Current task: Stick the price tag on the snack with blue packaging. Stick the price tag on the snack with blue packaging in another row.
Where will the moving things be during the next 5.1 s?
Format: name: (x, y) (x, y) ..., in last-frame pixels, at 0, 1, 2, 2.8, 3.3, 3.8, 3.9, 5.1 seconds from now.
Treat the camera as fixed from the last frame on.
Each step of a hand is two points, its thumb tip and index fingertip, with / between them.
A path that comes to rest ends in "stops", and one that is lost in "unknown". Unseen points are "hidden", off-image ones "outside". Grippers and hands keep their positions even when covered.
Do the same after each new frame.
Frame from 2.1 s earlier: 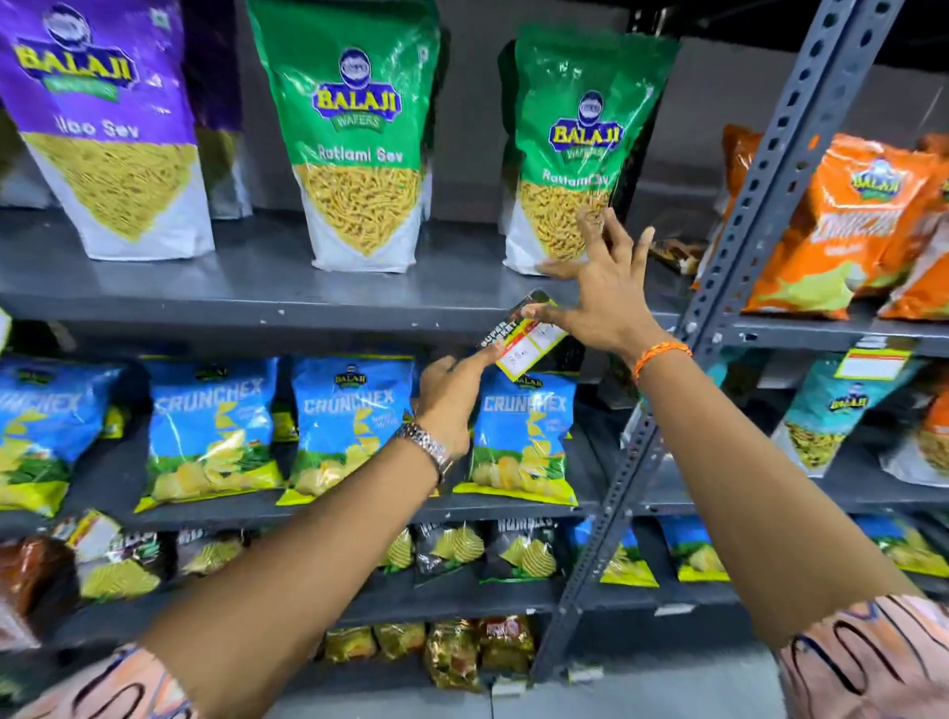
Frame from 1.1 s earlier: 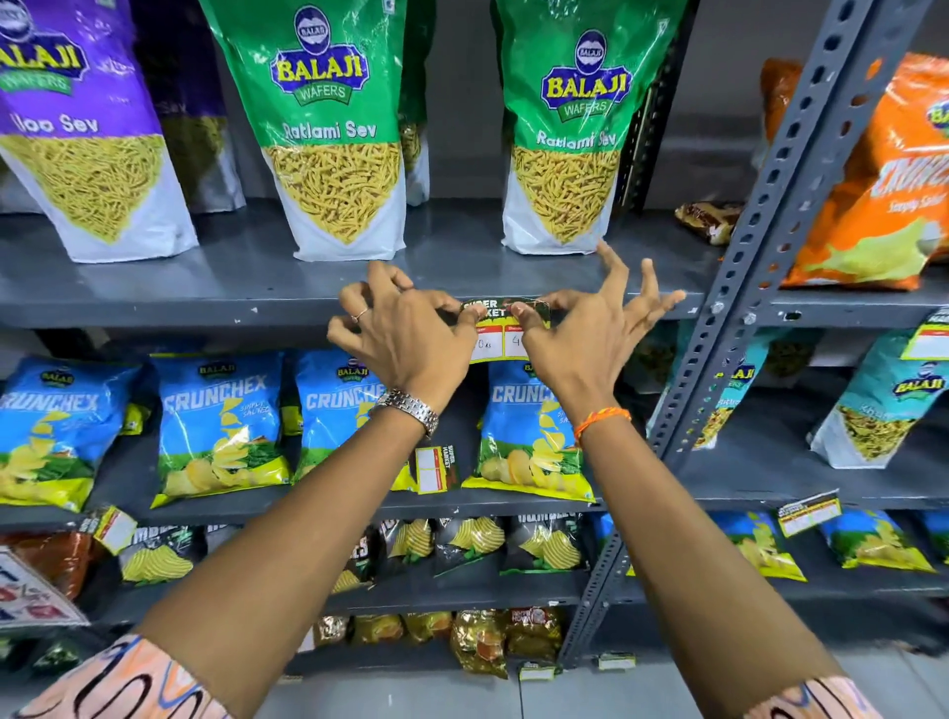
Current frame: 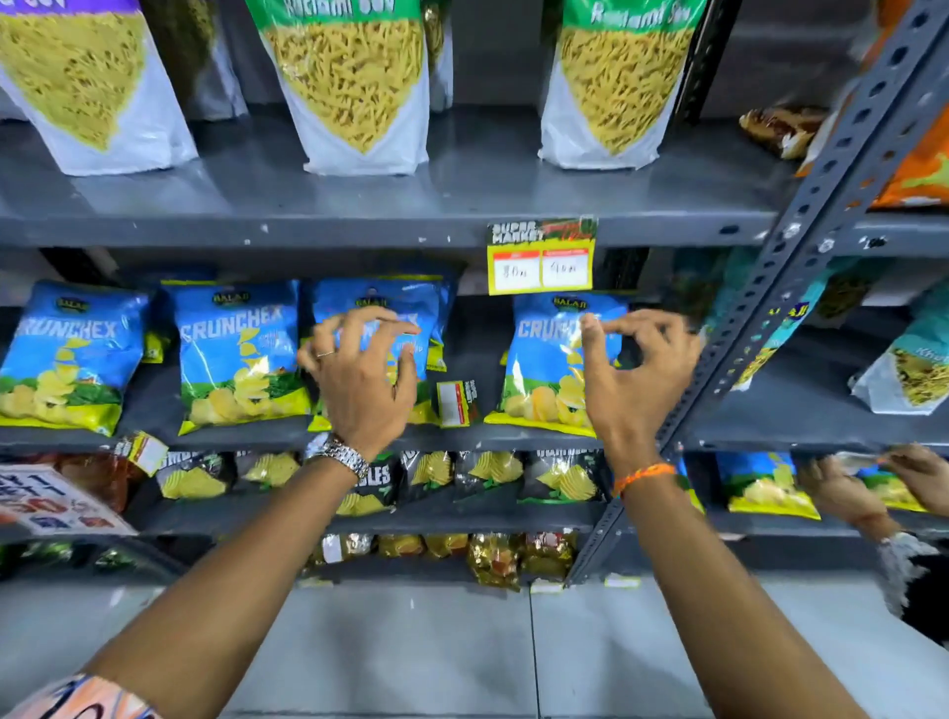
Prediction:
yellow supermarket price tag: (455, 402) (456, 406) (486, 471) (482, 451) (479, 450) (488, 451) stops
yellow supermarket price tag: (142, 452) (142, 452) (142, 452) (142, 452) (142, 452) (142, 452) (142, 452) (109, 460)
left hand: (408, 344)/(412, 325) (465, 376)/(466, 371) (469, 451)/(456, 443) (455, 445)/(441, 433) (416, 448)/(435, 431) (240, 492)/(242, 465) (164, 504)/(153, 492) (111, 451)/(90, 467)
right hand: (590, 314)/(596, 330) (474, 418)/(490, 427) (499, 451)/(512, 450) (506, 448)/(519, 448) (493, 440)/(508, 438) (401, 428)/(387, 410) (326, 422)/(317, 413) (147, 433)/(151, 428)

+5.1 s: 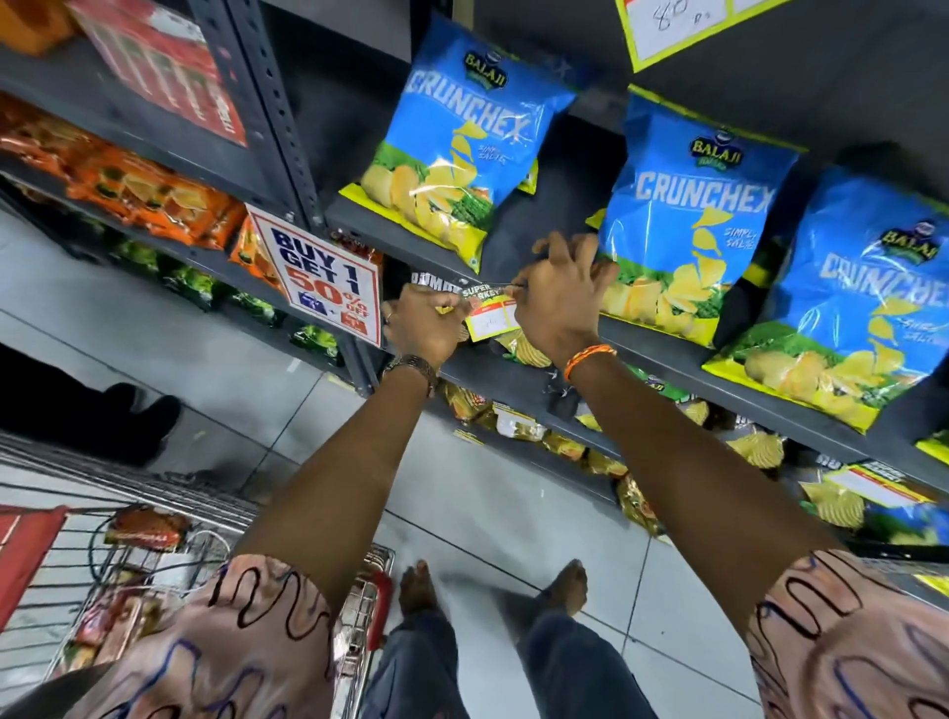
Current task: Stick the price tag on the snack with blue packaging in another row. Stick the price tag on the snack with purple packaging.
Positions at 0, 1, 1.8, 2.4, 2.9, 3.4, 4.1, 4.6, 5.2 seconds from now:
yellow supermarket price tag: (690, 22) (690, 22) (690, 22) outside outside outside outside stops
left hand: (476, 297)/(459, 309) (474, 288)/(448, 283) (433, 290)/(436, 248) outside outside outside outside outside unknown
right hand: (530, 296)/(528, 289) (523, 315)/(551, 316) (505, 283)/(543, 294) outside outside outside outside outside unknown

